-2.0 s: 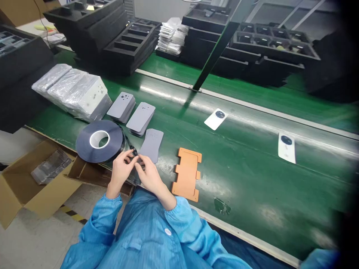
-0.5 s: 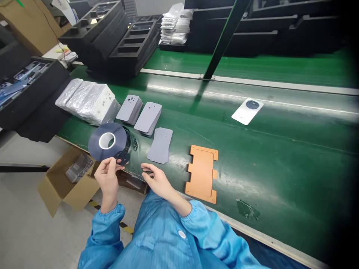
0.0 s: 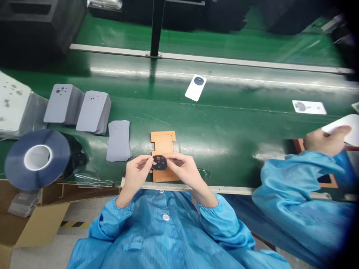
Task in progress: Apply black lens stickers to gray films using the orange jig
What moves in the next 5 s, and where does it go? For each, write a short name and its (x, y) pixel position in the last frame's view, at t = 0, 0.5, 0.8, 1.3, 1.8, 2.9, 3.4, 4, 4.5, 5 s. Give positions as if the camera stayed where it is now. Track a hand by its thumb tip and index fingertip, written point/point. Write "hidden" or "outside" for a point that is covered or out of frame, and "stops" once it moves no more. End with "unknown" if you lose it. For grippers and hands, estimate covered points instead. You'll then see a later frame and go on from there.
black round lens sticker: (159, 162) (166, 145) (164, 143) (163, 143) (164, 143) (170, 142) hidden hidden hidden hidden
gray film with white back: (118, 140) (118, 140) (118, 140) (118, 140) (118, 140) (111, 141) (164, 153) (162, 154) (162, 156) (160, 154)
left hand: (153, 159)/(154, 160) (153, 149)/(155, 146) (156, 153)/(159, 147) (157, 153)/(159, 145) (158, 155)/(162, 147) (106, 148)/(101, 150) (166, 164)/(160, 150) (161, 165)/(161, 155) (165, 171)/(167, 157) (166, 179)/(170, 165)
right hand: (164, 160)/(161, 159) (171, 143)/(168, 140) (169, 141)/(166, 138) (170, 141)/(166, 137) (171, 142)/(165, 138) (194, 148)/(189, 142) unknown

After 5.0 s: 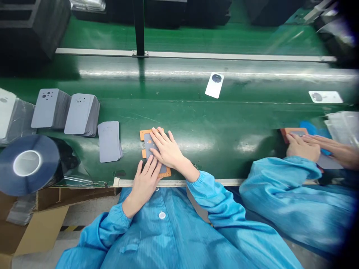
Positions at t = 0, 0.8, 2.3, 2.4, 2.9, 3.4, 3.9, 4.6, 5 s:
black round lens sticker: hidden hidden (152, 78) (162, 75) stops
gray film with white back: (153, 152) (154, 150) (152, 85) (163, 83) stops
black round lens sticker: hidden hidden hidden hidden hidden (73, 168) (73, 169) (49, 175) (124, 159)
left hand: (158, 175)/(161, 162) (159, 176)/(161, 160) (61, 177)/(66, 176) (69, 173)/(73, 170) (86, 159)/(84, 155) (83, 164)/(81, 160) (82, 165)/(81, 160) (44, 179)/(54, 176) (116, 158)/(118, 157)
right hand: (152, 150)/(149, 134) (157, 156)/(160, 140) (152, 96)/(153, 94) (142, 105)/(143, 103) (86, 165)/(85, 163) (95, 171)/(82, 166) (96, 177)/(80, 169) (105, 178)/(90, 169) (133, 155)/(130, 151)

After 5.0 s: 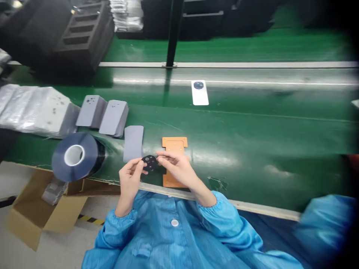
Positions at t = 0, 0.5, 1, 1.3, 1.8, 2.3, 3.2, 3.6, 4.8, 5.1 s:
black round lens sticker: (149, 163) (178, 153) (175, 149) (175, 149) (176, 149) (177, 149) (178, 149) hidden hidden hidden
gray film with white back: (133, 143) (133, 143) (133, 143) (133, 143) (133, 143) (133, 143) (149, 148) (178, 161) (176, 162) (175, 161)
left hand: (142, 161)/(142, 160) (163, 164)/(164, 158) (171, 161)/(171, 151) (171, 162)/(171, 151) (173, 161)/(174, 152) (170, 163)/(172, 152) (143, 155)/(138, 153) (174, 170)/(169, 153) (171, 176)/(172, 162) (171, 176)/(171, 163)
right hand: (157, 161)/(153, 156) (184, 153)/(181, 150) (182, 148)/(178, 145) (183, 149)/(179, 144) (182, 149)/(175, 144) (184, 147)/(179, 143) (188, 148)/(185, 141) (186, 151)/(182, 137) (179, 157)/(172, 145) (171, 161)/(168, 149)

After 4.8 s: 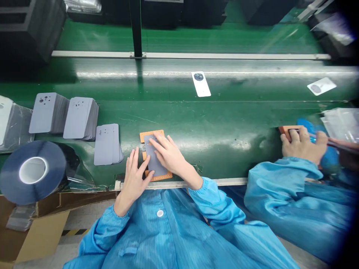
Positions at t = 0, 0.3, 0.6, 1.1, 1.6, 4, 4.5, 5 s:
black round lens sticker: hidden hidden hidden (136, 144) (120, 125) hidden hidden (156, 79)
gray film with white back: (155, 155) (154, 155) (156, 155) (138, 158) (129, 137) hidden hidden (154, 86)
left hand: (151, 170)/(151, 156) (151, 170)/(150, 157) (151, 170)/(151, 156) (135, 158)/(128, 147) (118, 159)/(108, 148) unknown
right hand: (157, 150)/(149, 139) (150, 156)/(146, 144) (158, 156)/(156, 142) (150, 169)/(145, 159) (142, 147)/(140, 135) unknown

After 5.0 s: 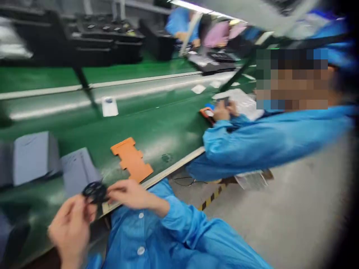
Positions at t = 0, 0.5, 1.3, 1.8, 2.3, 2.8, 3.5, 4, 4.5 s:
black round lens sticker: hidden (125, 165) (126, 151) (126, 150) (126, 150) (126, 151) (125, 151) (125, 151) hidden
gray film with white back: (75, 173) (75, 173) (75, 173) (75, 173) (75, 173) (75, 173) (72, 174) (102, 157) (131, 158)

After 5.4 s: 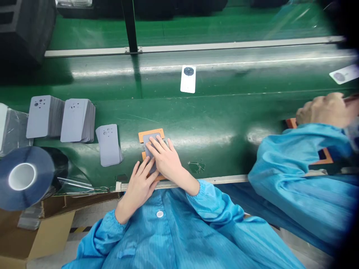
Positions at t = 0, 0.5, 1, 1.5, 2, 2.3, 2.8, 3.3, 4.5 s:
black round lens sticker: hidden hidden (131, 145) (146, 82) (153, 75) stops
gray film with white back: (154, 152) (152, 157) (137, 157) (148, 91) (155, 83) stops
dark blue sticker roll with clear liner: (22, 176) (22, 176) (22, 176) (22, 176) (22, 176) (24, 179) (32, 186) (36, 186) (33, 189)
left hand: (155, 179)/(161, 168) (143, 164)/(145, 158) (134, 159)/(135, 156) (100, 166)/(102, 162) (84, 173)/(85, 170) (69, 184)/(70, 186) (113, 189)/(110, 202) (103, 178)/(103, 178) (93, 177)/(96, 176)
right hand: (156, 155)/(146, 145) (156, 162)/(153, 149) (151, 169)/(148, 151) (154, 98)/(155, 93) (156, 100)/(157, 95) (149, 112)/(149, 108) (110, 181)/(109, 172) (113, 175)/(100, 174) (117, 168)/(113, 165)

